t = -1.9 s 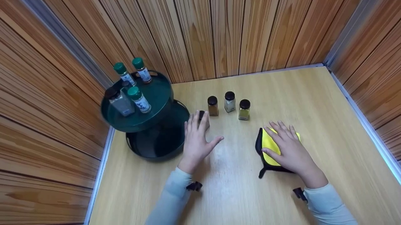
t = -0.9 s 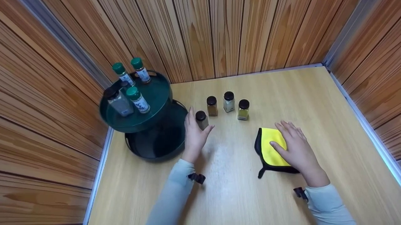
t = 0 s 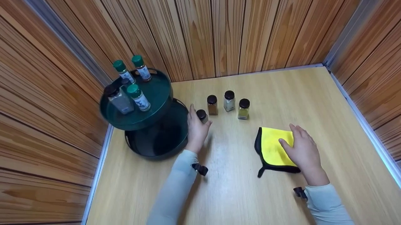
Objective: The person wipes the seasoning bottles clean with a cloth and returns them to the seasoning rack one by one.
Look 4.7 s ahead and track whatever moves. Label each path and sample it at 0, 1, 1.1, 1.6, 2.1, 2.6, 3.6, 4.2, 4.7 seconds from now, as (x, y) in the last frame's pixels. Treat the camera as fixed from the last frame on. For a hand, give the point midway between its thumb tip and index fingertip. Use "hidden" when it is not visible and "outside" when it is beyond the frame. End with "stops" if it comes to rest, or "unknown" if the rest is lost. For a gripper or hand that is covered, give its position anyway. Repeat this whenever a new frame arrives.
black-capped glass spice bottle: (202, 117) (202, 117) (202, 117) (206, 119) (217, 125) (225, 137) (232, 145) stops
yellow cloth with black trim: (277, 149) (277, 149) (277, 149) (277, 149) (279, 149) (279, 149) (284, 139) (271, 136) (254, 136)
left hand: (204, 113) (204, 117) (205, 118) (210, 120) (222, 125) (230, 138) (238, 146) stops
right hand: (289, 133) (297, 148) (298, 149) (298, 147) (295, 148) (295, 144) (295, 130) (280, 127) (261, 127)

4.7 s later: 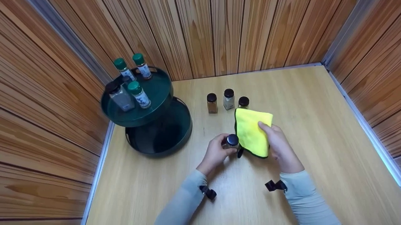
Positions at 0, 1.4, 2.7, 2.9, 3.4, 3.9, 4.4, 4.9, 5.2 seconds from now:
yellow cloth with black trim: (253, 132) (230, 140) (231, 138) (231, 136) (228, 140) (231, 142) (236, 139) (244, 137) (243, 139)
right hand: (260, 124) (235, 149) (240, 143) (238, 139) (232, 148) (238, 151) (242, 143) (250, 137) (250, 138)

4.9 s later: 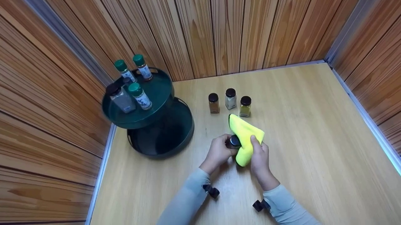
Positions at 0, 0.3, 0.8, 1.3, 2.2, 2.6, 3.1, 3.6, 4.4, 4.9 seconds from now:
right hand: (253, 137) (253, 138) (254, 136) (255, 134) (253, 141) (257, 136) (259, 136) (261, 135) (260, 132) (254, 134)

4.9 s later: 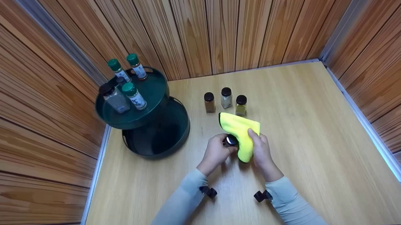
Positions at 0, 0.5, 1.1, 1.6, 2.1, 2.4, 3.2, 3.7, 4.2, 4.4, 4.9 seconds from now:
right hand: (250, 133) (247, 132) (247, 133) (248, 135) (249, 135) (250, 133) (257, 129) (257, 128) (253, 128) (249, 131) (245, 134)

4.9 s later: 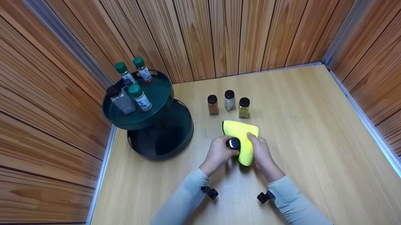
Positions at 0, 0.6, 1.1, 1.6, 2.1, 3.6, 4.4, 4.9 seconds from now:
yellow cloth with black trim: (244, 137) (243, 139) (244, 140) (246, 137) (247, 135) (252, 136) (250, 135) (247, 134)
right hand: (248, 135) (249, 137) (250, 138) (253, 135) (255, 133) (261, 132) (259, 132) (255, 131)

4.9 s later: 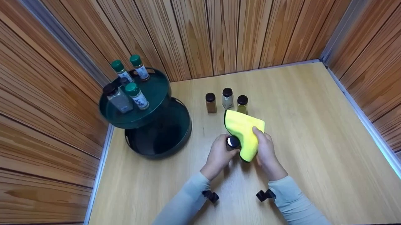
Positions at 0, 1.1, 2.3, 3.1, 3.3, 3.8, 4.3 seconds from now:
black-capped glass spice bottle: (232, 143) (232, 143) (233, 144) (233, 145) (233, 144) (227, 136) (234, 138)
left hand: (238, 145) (239, 146) (239, 147) (239, 147) (240, 147) (234, 136) (238, 136)
right hand: (254, 129) (248, 137) (252, 131) (250, 138) (250, 138) (253, 137) (253, 137)

